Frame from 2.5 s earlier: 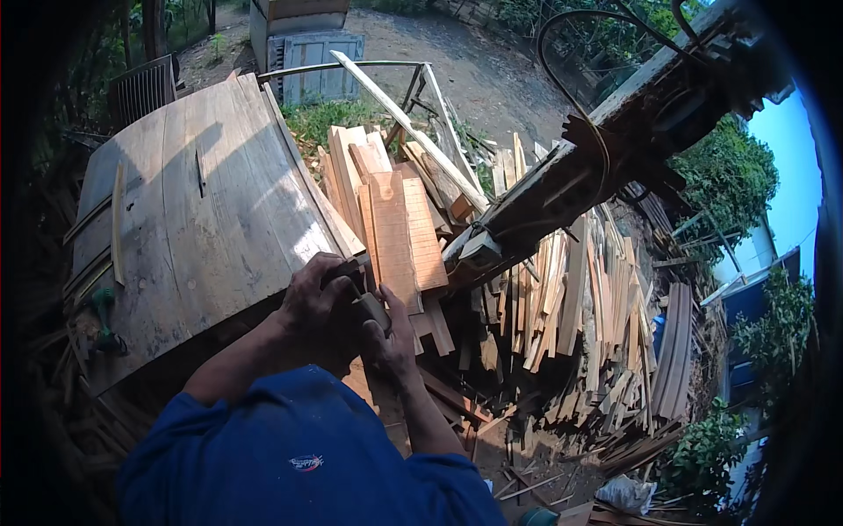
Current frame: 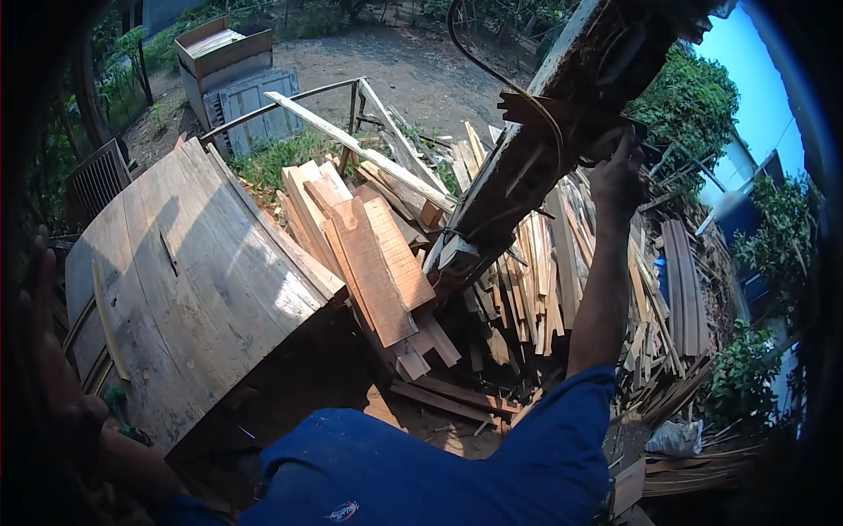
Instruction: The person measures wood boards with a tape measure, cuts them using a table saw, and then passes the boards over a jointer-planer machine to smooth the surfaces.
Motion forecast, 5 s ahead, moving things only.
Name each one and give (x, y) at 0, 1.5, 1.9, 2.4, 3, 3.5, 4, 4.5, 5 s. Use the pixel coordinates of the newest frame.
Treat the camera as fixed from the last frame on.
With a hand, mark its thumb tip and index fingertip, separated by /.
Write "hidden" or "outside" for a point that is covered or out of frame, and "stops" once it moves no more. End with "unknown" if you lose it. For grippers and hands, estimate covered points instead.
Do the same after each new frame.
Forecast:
wooden saw fence with two slotted arms: (100, 326) (100, 326) (100, 326) (102, 331) (108, 318) (135, 281) (151, 272) (142, 272) (150, 274)
yellow measuring tape strip: hidden (104, 380) (104, 380) (104, 380) (105, 360) (123, 298) (140, 297) (131, 319) (151, 372)
left hand: (101, 410)/(41, 293) (203, 428)/(193, 414) (187, 433)/(186, 429) (164, 408)/(157, 407) (162, 415)/(156, 410) (160, 419)/(155, 415) (160, 420)/(154, 416) (159, 420)/(153, 416) (153, 417)/(146, 412)
right hand: (606, 159)/(627, 129) (317, 362)/(309, 345) (189, 389)/(185, 376) (119, 364)/(113, 360) (124, 339)/(123, 335) (152, 303)/(153, 302) (170, 297)/(171, 294) (162, 312)/(162, 308) (293, 401)/(288, 389)

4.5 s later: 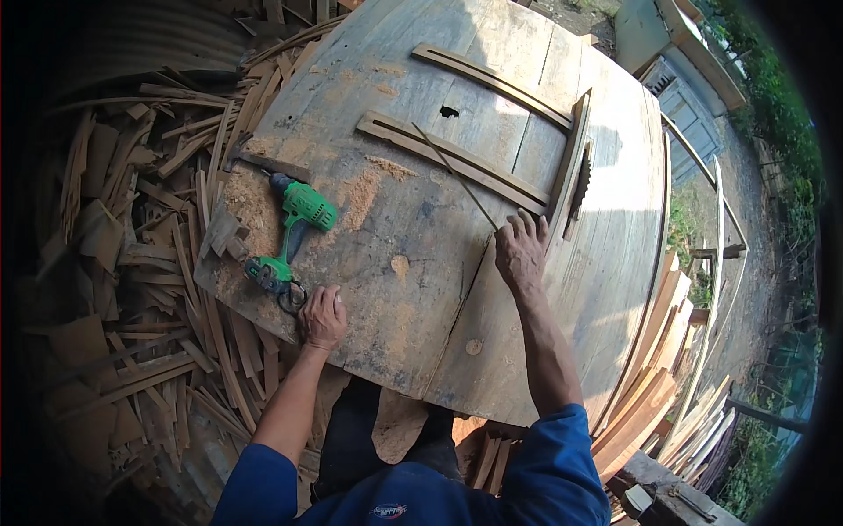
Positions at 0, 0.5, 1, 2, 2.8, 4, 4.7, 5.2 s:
wooden saw fence with two slotted arms: (533, 158) (540, 178) (540, 178) (525, 166) (532, 191) stops
yellow measuring tape strip: (456, 176) (401, 266) stops
wooden clamp knob with bolt: hidden hidden hidden (479, 268) (445, 434) hidden hidden hidden
left hand: (337, 298)/(336, 285) (335, 290)/(331, 273) (420, 202)/(425, 173) (440, 188)/(437, 151) (435, 181)/(439, 148) (461, 401)/(480, 374) (458, 405)/(478, 373) (451, 405)/(474, 384)
right hand: (505, 237)/(507, 229) (471, 421)/(479, 407) (491, 399)/(502, 388) (477, 286)/(488, 259) (450, 425)/(447, 415) (469, 381)/(473, 372) (504, 381)/(507, 375) (497, 394)/(507, 384)

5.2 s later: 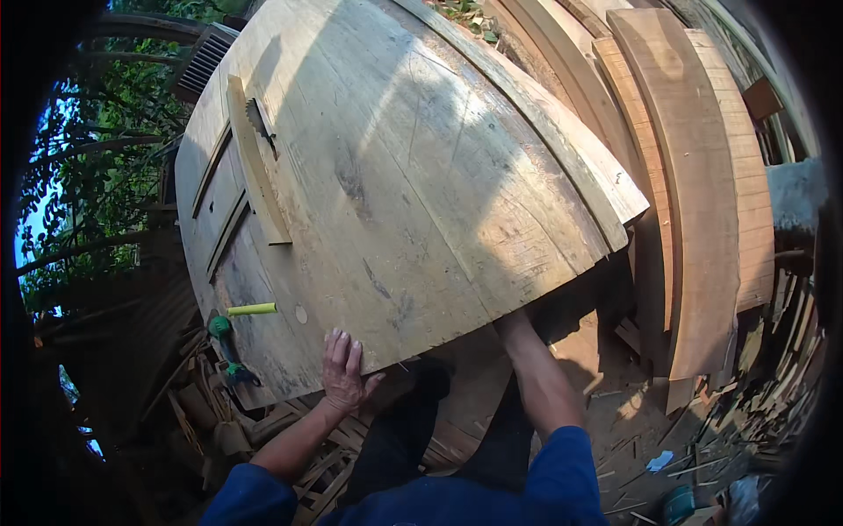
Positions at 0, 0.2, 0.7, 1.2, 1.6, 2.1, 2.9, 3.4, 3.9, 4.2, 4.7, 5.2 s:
wooden saw fence with two slotted arms: (246, 171) (246, 171) (246, 171) (258, 160) (246, 162) (241, 161) (263, 166) (254, 166) (233, 182) (244, 177) (198, 200) (233, 177)
yellow measuring tape strip: (252, 309) (252, 309) (252, 309) (252, 309) (252, 309) (252, 309) (252, 309) (252, 309) (252, 309) (268, 314) (309, 363) (350, 182)
wooden clamp knob with bolt: hidden hidden (502, 419) (223, 241) (220, 236) (215, 247) hidden hidden (208, 241) stops
left hand: (383, 374)/(357, 342) (391, 376)/(367, 344) (242, 262)/(217, 252) (247, 248)/(229, 238) (245, 247)/(229, 235) (245, 251)/(225, 238) (242, 252)/(223, 241) (241, 254)/(221, 245) (241, 253)/(223, 244) (243, 245)/(223, 236) (216, 261)/(196, 248) (298, 206)/(270, 205)
right hand: (486, 308)/(491, 286) (498, 300)/(506, 278) (498, 419)/(510, 386) (244, 257)/(227, 233) (229, 231)/(223, 225) (221, 248)/(220, 228) (221, 238)/(228, 236) (219, 242)/(228, 233) (214, 251)/(221, 230) (304, 354)/(293, 319) (351, 402)/(337, 380) (420, 177)/(412, 168)

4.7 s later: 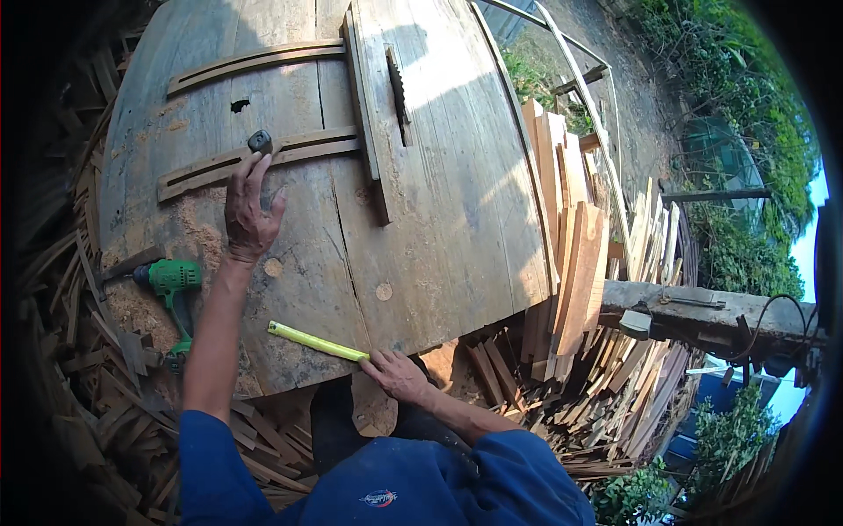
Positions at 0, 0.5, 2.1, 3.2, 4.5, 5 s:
wooden saw fence with two slotted arms: (332, 112) (331, 112) (329, 144) (326, 143) (329, 133) (329, 133)
yellow measuring tape strip: (319, 343) (457, 206) (380, 111) stops
wooden clamp knob with bolt: (259, 143) (259, 143) (259, 143) (259, 143) (230, 153) (234, 156)
left hand: (278, 191)/(261, 157) (376, 187)/(340, 166) (351, 185)/(325, 171) (349, 184)/(326, 171) (230, 143)/(216, 166) (234, 141)/(220, 160)
right hand: (377, 378)/(363, 358) (495, 227)/(492, 220) (431, 111)/(428, 108) stops

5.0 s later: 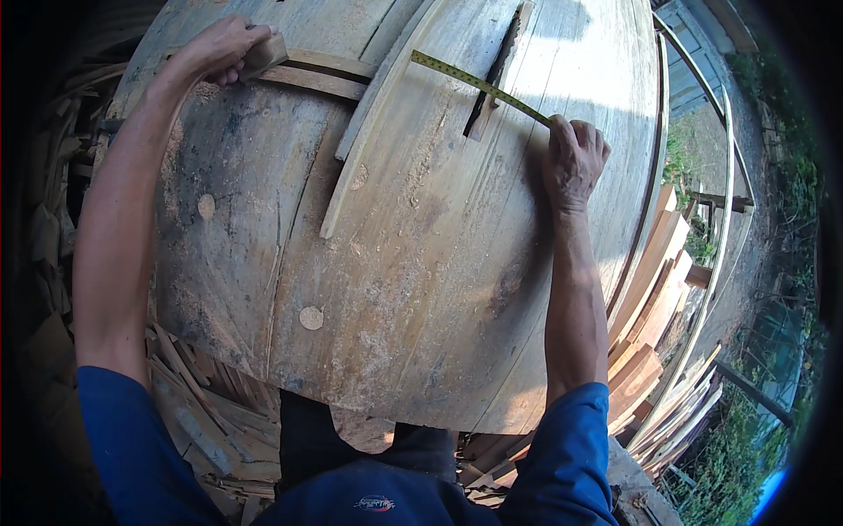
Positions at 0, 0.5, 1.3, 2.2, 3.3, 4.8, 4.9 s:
wooden saw fence with two slotted arms: (369, 79) (369, 79) (378, 36) (392, 32) (370, 48) stops
yellow measuring tape strip: (481, 84) (597, 73) (578, 101) (259, 289) (190, 191) stops
wide wooden board: hidden hidden hidden hidden (595, 445) (565, 479) (541, 490)
narrow wooden plank: hidden (606, 401) (606, 401) (606, 401) (606, 401) (571, 445) (572, 440)
left hand: (267, 33)/(249, 49) (331, 124)/(294, 73) (370, 159)/(348, 145) (401, 149)/(380, 137) (342, 462)/(350, 457) (500, 499)/(510, 464) (455, 512)/(465, 470)
right hand: (555, 131)/(553, 122) (589, 147)/(598, 126) (529, 170)/(554, 143) (317, 410)/(308, 376) (567, 499)/(596, 513) (532, 475)/(531, 467) (526, 467)/(529, 462)

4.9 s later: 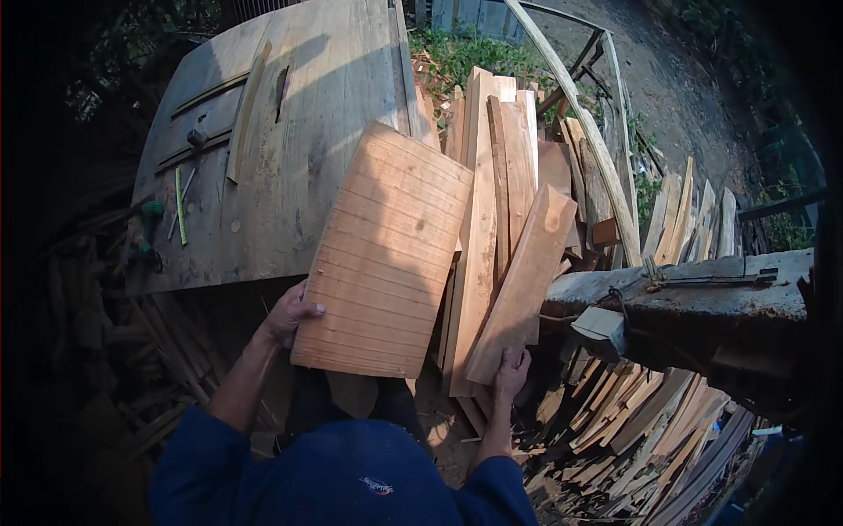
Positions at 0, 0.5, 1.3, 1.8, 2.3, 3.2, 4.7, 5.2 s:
wide wooden board: (385, 252) (305, 280) (377, 234) (349, 235) (327, 302) (285, 254) (272, 182) (274, 171)
narrow wooden plank: (523, 284) (506, 264) stops
left hand: (322, 311)/(334, 281) (270, 338)/(289, 316) (307, 378)/(317, 345) (297, 350)/(305, 329) (255, 247)/(270, 225) (261, 243)/(255, 247) (257, 267)/(251, 224) (259, 253)/(254, 213)
right hand: (510, 349)/(521, 350) (370, 324)/(390, 293) (343, 304)/(336, 305) (335, 293)/(327, 295) (374, 320)/(368, 337) (318, 290)/(332, 273) (313, 252)/(295, 215) (314, 250)/(298, 206)

